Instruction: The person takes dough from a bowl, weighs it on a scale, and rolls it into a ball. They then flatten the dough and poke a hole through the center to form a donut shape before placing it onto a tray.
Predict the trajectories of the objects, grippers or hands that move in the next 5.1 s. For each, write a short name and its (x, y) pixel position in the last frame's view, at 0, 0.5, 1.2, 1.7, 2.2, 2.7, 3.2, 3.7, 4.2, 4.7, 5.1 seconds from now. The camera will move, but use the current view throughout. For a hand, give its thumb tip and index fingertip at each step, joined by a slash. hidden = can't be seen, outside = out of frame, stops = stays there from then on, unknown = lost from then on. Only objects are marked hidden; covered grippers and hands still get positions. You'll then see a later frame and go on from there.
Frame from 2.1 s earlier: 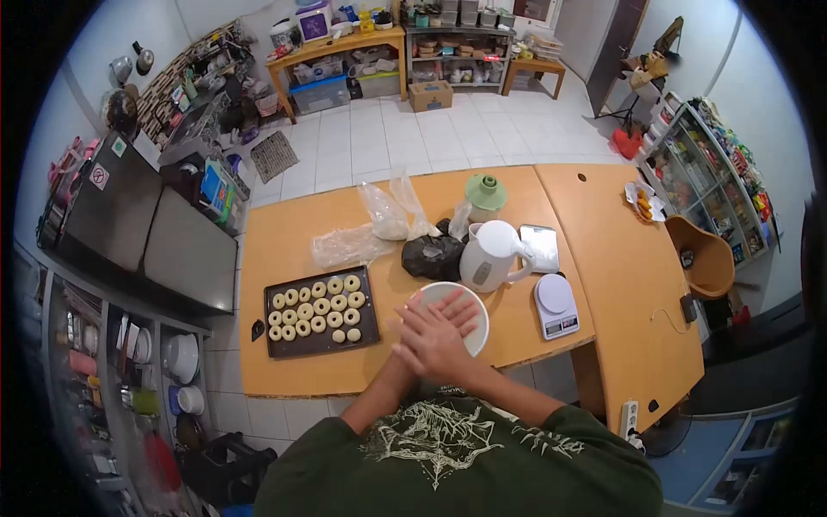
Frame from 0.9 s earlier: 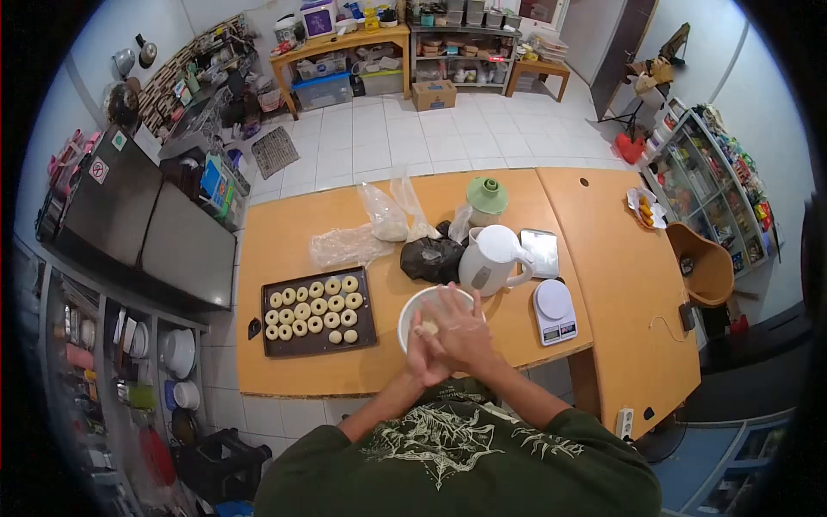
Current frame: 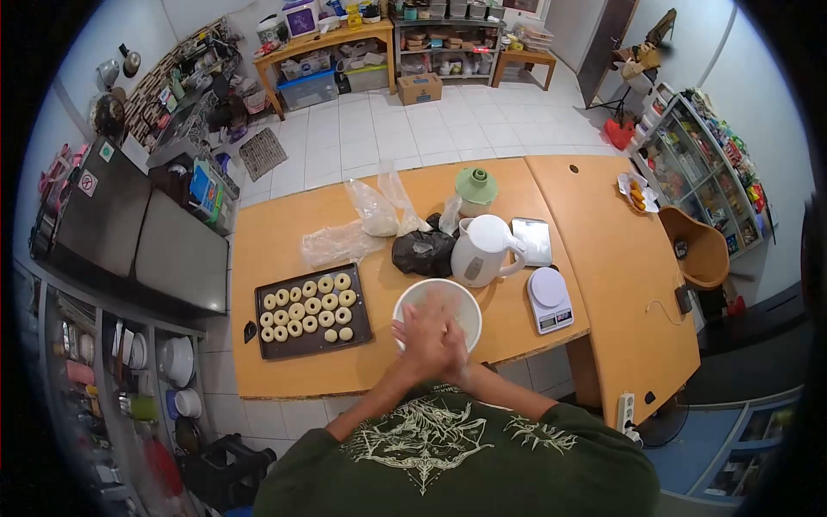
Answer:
small pale dough piece: hidden hidden hidden (419, 317) (418, 320) (417, 323) (417, 325) (426, 326) (434, 326) (447, 326) (455, 323)
left hand: (459, 331)/(457, 301) (451, 320)/(445, 292) (398, 303)/(442, 284) (390, 282)/(435, 271) unknown
right hand: (449, 305)/(405, 307) (460, 285)/(424, 286) (398, 350)/(394, 315) (420, 335)/(421, 296) unknown

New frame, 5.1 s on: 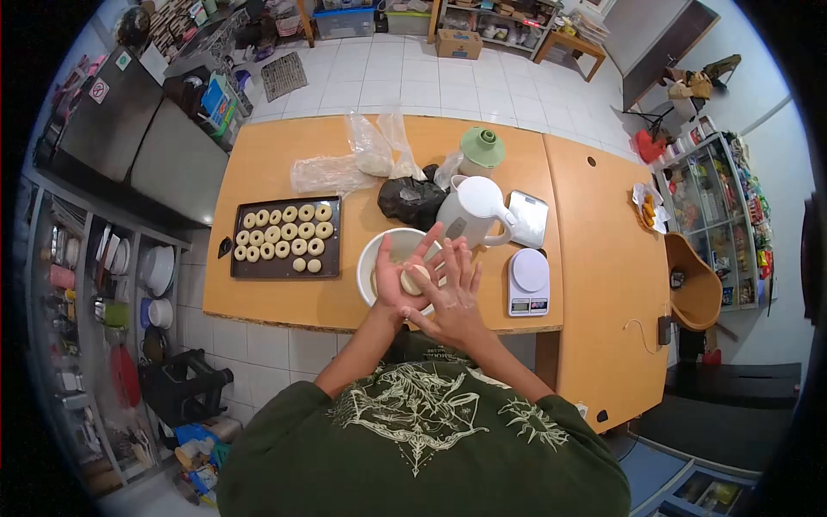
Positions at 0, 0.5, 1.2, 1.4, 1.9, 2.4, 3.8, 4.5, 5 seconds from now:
left hand: (383, 231)/(440, 223) (374, 228)/(425, 212) (375, 222)/(437, 210) (380, 220)/(442, 211) unknown
right hand: (404, 310)/(410, 266) (400, 313)/(400, 272) (416, 300)/(419, 263) (417, 297)/(421, 258) (398, 304)/(399, 268) (410, 294)/(416, 256) (406, 302)/(409, 266) (407, 309)/(408, 273) (413, 306)/(415, 274)

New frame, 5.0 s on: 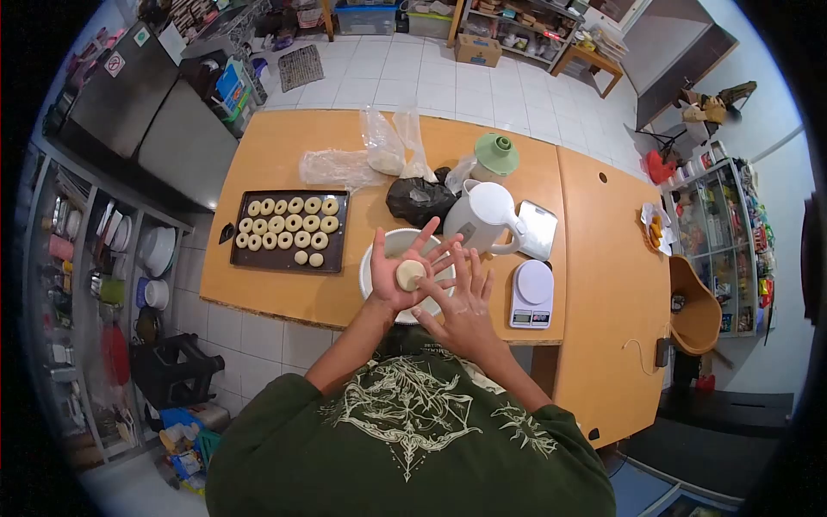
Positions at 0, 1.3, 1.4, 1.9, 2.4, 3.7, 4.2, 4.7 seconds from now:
right hand: (416, 309)/(421, 276) (408, 317)/(414, 278) (408, 318)/(414, 281) (410, 316)/(414, 281) (412, 317)/(414, 277) (418, 310)/(417, 276) (415, 305)/(413, 267) (420, 292)/(421, 270)

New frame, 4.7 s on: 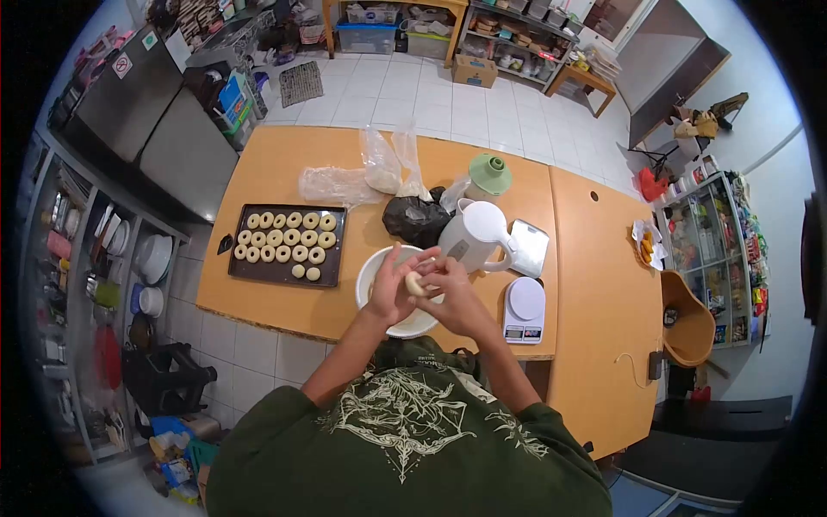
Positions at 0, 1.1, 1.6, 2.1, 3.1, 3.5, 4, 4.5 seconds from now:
left hand: (390, 242)/(436, 244) (419, 284)/(420, 279) (413, 282)/(419, 277) (394, 260)/(418, 261) (370, 246)/(424, 243) (373, 244)/(429, 242) (382, 251)/(425, 243) (418, 274)/(420, 273)
right hand: (415, 305)/(416, 284) (432, 274)/(421, 271) (426, 278)/(413, 272) (435, 264)/(418, 263) (409, 307)/(407, 287) (409, 303)/(410, 281) (417, 290)/(425, 273) (433, 267)/(434, 257)

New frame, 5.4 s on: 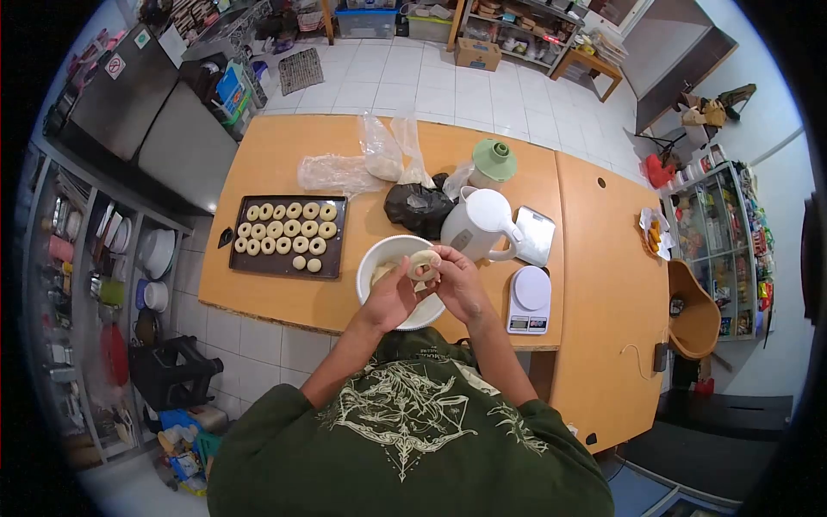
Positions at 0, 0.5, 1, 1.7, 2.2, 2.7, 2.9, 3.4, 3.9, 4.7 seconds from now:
small pale dough piece: (424, 266) (423, 274) (427, 273) (406, 276) (413, 272) (412, 285) (413, 280) (413, 283) (418, 287) (411, 297)
left hand: (398, 253)/(427, 254) (404, 254)/(426, 253) (408, 264)/(425, 262) (373, 240)/(428, 239) (364, 241)/(425, 228) unknown
right hand: (434, 256)/(426, 246) (429, 260)/(418, 259) (443, 258)/(432, 258) (412, 303)/(412, 278) (408, 295)/(415, 272) (408, 303)/(415, 287) (411, 298)/(417, 285) (413, 300)/(415, 284) (421, 302)/(423, 284) (410, 313)/(412, 289)

